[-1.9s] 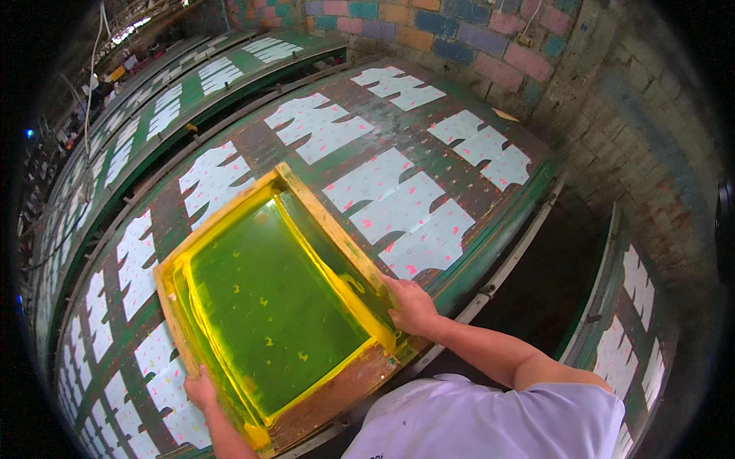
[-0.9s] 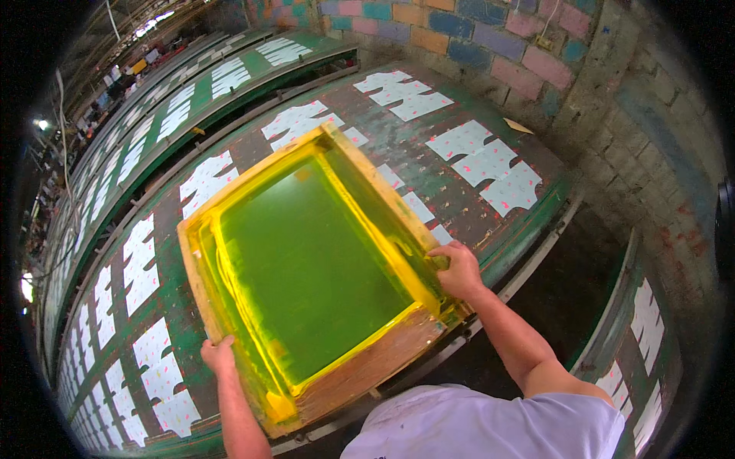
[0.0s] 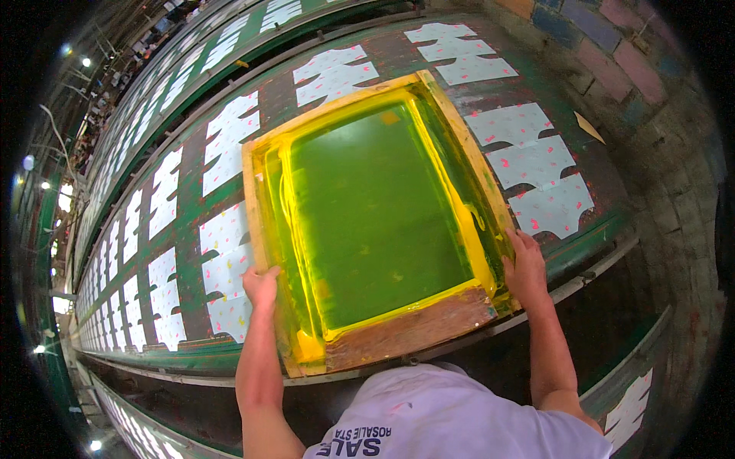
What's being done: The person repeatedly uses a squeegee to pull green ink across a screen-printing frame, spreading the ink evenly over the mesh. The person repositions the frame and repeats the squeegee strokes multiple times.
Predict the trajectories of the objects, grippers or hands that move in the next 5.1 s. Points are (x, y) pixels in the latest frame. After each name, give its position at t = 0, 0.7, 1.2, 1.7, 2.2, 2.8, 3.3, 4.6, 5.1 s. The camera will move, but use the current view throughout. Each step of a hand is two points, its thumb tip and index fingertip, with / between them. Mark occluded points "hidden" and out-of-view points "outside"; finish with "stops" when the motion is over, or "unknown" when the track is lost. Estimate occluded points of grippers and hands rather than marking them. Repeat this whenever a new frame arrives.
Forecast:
wooden screen-printing frame with green mesh: (377, 218) (374, 225) (373, 230) (369, 225) (368, 220) (371, 225) (375, 227) (383, 220) (404, 204)
wooden squeegee: (410, 328) (405, 313) (404, 318) (363, 181) (342, 121) (379, 200) (408, 315) (407, 331) (428, 320)
left hand: (276, 268)/(269, 267) (282, 257)/(274, 253) (285, 260)/(275, 248) (284, 273)/(269, 262) (283, 277)/(267, 264) (284, 265)/(269, 255) (280, 257)/(263, 249) (275, 274)/(263, 273) (276, 264)/(266, 263)
right hand: (504, 263)/(507, 233) (417, 323)/(397, 312) (420, 328)/(394, 315) (370, 184)/(351, 180) (356, 117)/(340, 113) (385, 204)/(369, 200) (414, 326)/(394, 313) (501, 257)/(501, 222) (529, 234)/(524, 203)

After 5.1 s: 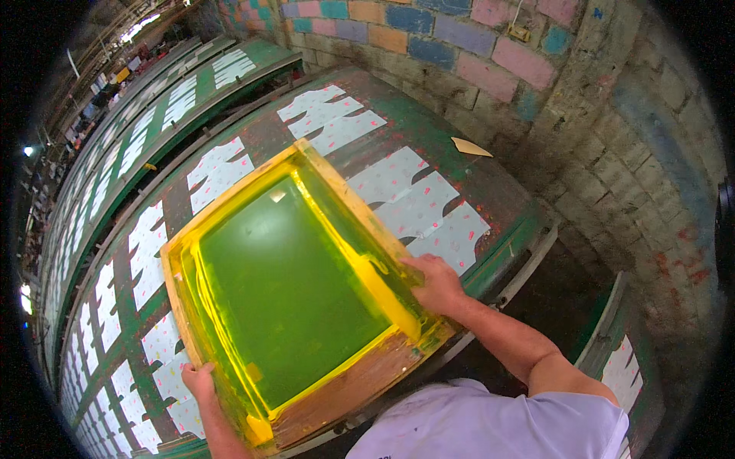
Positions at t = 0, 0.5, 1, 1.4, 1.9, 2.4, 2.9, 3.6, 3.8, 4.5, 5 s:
wooden screen-printing frame with green mesh: (293, 293) (389, 220) (409, 210) (400, 227) (399, 225) (398, 218) (399, 222) (402, 227) (408, 228) (414, 221) (412, 222)
wooden squeegee: (347, 390) (452, 313) (472, 293) (472, 292) (464, 286) (436, 247) (356, 153) (386, 180) (431, 223) (481, 285) (477, 295)
left hand: (210, 365)/(201, 366) (289, 311)/(278, 313) (322, 295)/(306, 300) (334, 289)/(319, 295) (338, 276)/(323, 281) (332, 276)/(322, 284) (328, 288)/(319, 299) (325, 286)/(317, 301) (325, 279)/(311, 288) (334, 282)/(309, 288) (337, 290)/(319, 308)
right hand: (419, 286)/(404, 259) (500, 221)/(491, 196) (511, 208)/(505, 186) (507, 281)/(489, 274) (487, 269)/(469, 271) (453, 246)/(429, 243) (364, 155)/(348, 154) (395, 177)/(380, 180) (438, 224)/(423, 224) (500, 269)/(480, 256) (506, 181)/(497, 174)

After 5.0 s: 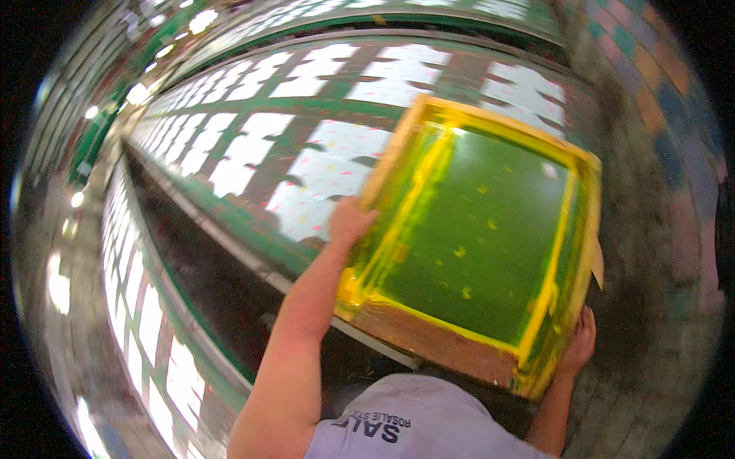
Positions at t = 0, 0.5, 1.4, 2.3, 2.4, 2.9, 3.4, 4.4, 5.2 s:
wooden screen-printing frame with green mesh: (477, 241) (474, 238) (175, 305) (160, 359) (165, 381) (161, 396) (154, 352) (156, 349) (195, 367)
wooden squeegee: (434, 344) (449, 339) (278, 332) (211, 342) (198, 353) (169, 357) (157, 302) stops
left hand: (376, 213)/(356, 209) (367, 205)/(351, 201) (157, 336)/(156, 341) (177, 417)/(179, 425) (189, 440)/(195, 450) (192, 458)/outside (192, 413)/(198, 427) (200, 411)/(204, 421) (202, 417)/(212, 424)
right hand: (581, 322)/(587, 308) (599, 321)/(605, 297) (255, 189)/(255, 148) (149, 237)/(146, 243) (142, 273)/(137, 274) (126, 300)/(128, 312) (127, 290)/(133, 303) (133, 290)/(141, 302) (136, 288)/(131, 296)

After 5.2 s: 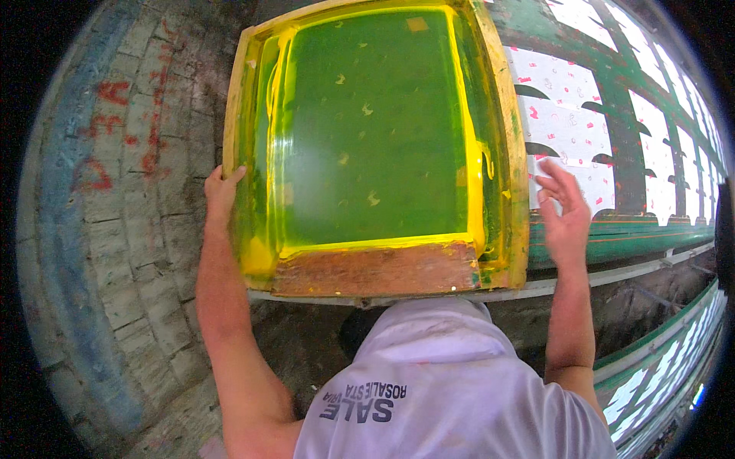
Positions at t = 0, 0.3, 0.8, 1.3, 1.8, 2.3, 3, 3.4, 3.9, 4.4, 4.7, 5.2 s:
wooden screen-printing frame with green mesh: (373, 140) (379, 136) (364, 147) (354, 154) (343, 141) (345, 125) (340, 130) (356, 142) (354, 144) (342, 135) (339, 129) (348, 140)
wooden squeegee: (377, 270) (370, 273) (367, 259) (365, 268) (370, 135) (365, 18) (324, 80) (344, 231) (349, 239) (363, 31) (377, 14) (392, 69)
left hand: (243, 167)/(239, 168) (242, 152)/(237, 157) (253, 138)/(249, 126) (257, 137)/(253, 125) (251, 144)/(243, 131) (249, 148)/(235, 139) (229, 135)/(239, 140) (237, 123)/(246, 128) (237, 124)/(244, 127) (232, 141)/(229, 139) (231, 144)/(226, 140) (231, 134)/(224, 130)
right hand: (537, 196)/(543, 162) (400, 297)/(385, 282) (375, 271)/(357, 252) (382, 288)/(361, 263) (377, 142)/(353, 129) (363, 19)/(344, 13) (327, 79)/(315, 78) (346, 238)/(328, 225) (363, 250)/(344, 232) (376, 32)/(357, 25) (387, 13)/(370, 4) (395, 74)/(389, 63)

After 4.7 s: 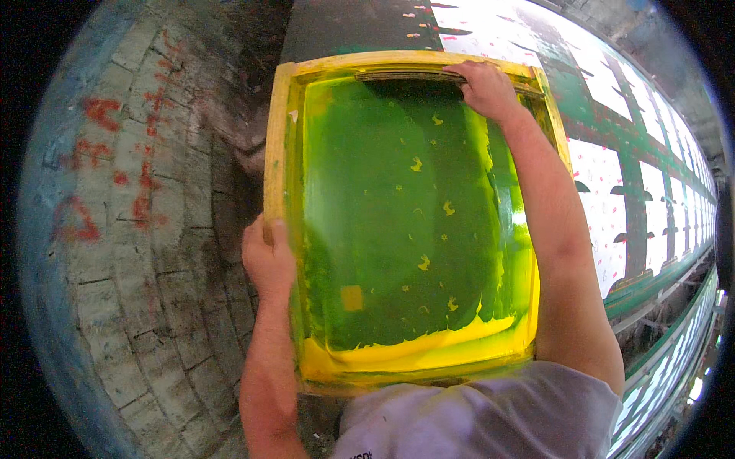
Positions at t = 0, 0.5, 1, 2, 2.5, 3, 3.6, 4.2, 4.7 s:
wooden screen-printing frame with green mesh: (413, 218) (421, 230) (428, 239) (442, 230) (447, 229) (532, 217) (584, 230) (548, 221) (566, 238)
wooden squeegee: (450, 80) (477, 161) (452, 345) (438, 354) (440, 361) (521, 336) (577, 335) (595, 337) (595, 323)
left hand: (277, 222)/(265, 213) (276, 208)/(260, 198) (290, 208)/(264, 189) (274, 223)/(254, 226) (271, 230)/(261, 225) (343, 214)/(332, 206) (473, 236)/(461, 228) (466, 236)/(446, 235) (488, 227)/(466, 217)
right hand: (466, 85)/(448, 68) (487, 171)/(476, 153) (468, 350)/(453, 335) (546, 290)/(570, 256) (562, 291)/(573, 265) (604, 272)/(609, 253) (629, 270)/(632, 256) (603, 340)/(605, 327) (595, 330)/(587, 319)

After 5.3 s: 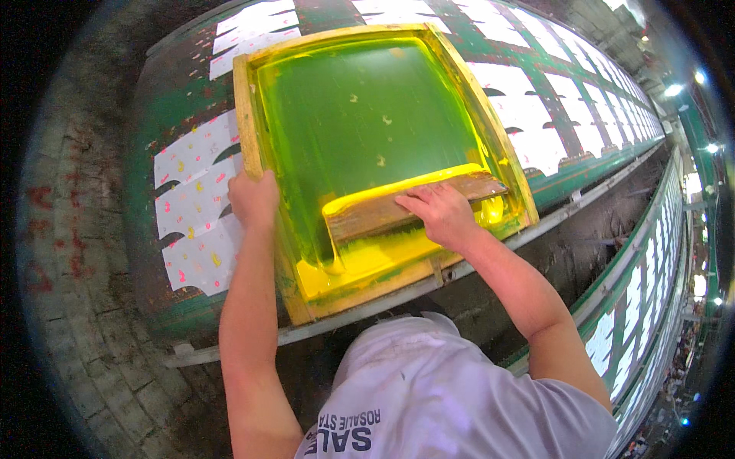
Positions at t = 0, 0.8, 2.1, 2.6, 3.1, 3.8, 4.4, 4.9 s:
wooden screen-printing frame with green mesh: (377, 163) (365, 144) (378, 160) (365, 157) (345, 157) (386, 137) (459, 119) (519, 115)
wooden squeegee: (418, 203) (351, 41) (429, 243) (387, 250) (363, 277) (428, 256) (495, 219) (555, 199)
left hand: (267, 172)/(250, 174) (254, 179)/(246, 189) (258, 167)/(241, 172) (239, 171)/(221, 176) (226, 174)/(203, 188) (242, 189)/(232, 196) (300, 152)/(290, 154) (415, 130)/(403, 131)
right hand: (421, 211)/(402, 198) (355, 45)/(339, 38) (428, 247)/(408, 238) (530, 208)/(535, 203) (545, 192)/(549, 187) (527, 151)/(509, 142) (554, 130)/(540, 114) (585, 137)/(574, 126)

